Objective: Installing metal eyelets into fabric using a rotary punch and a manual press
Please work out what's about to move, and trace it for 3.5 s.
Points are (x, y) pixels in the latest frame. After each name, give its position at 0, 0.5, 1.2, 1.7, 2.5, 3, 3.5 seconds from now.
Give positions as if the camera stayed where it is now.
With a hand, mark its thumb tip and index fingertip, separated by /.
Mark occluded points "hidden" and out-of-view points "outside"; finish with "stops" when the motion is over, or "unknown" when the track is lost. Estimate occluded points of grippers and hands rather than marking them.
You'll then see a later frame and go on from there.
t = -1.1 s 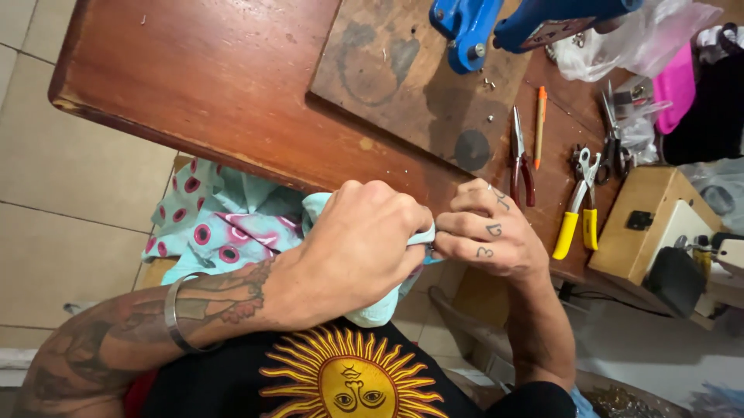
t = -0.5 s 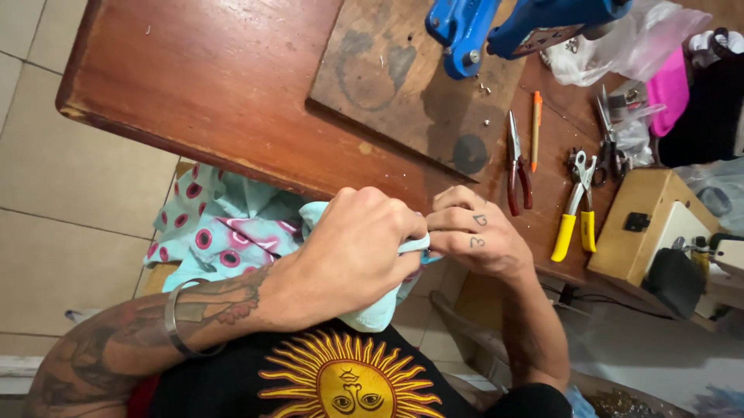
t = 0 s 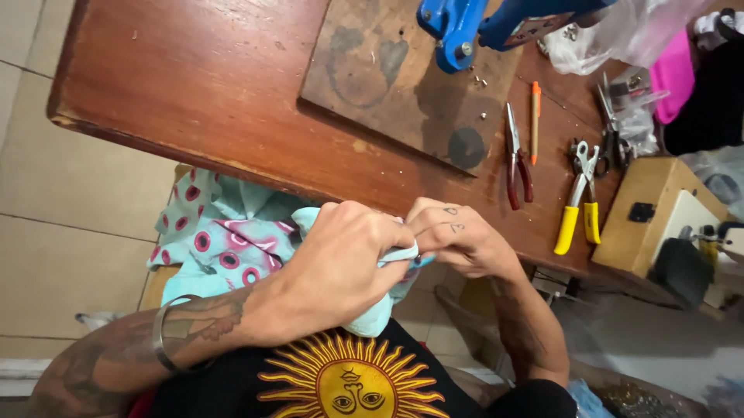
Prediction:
left hand: (404, 261)/(386, 269) (392, 251)/(382, 255) (390, 260)/(379, 266) (400, 261)/(389, 263) (400, 255)/(383, 269) (409, 270)/(394, 271) (396, 276)/(385, 282)
right hand: (428, 258)/(411, 256) (426, 249)/(408, 239) (430, 261)/(419, 254) (431, 260)/(417, 254) (433, 257)/(424, 252) (432, 260)/(422, 258) (427, 273)/(417, 271)

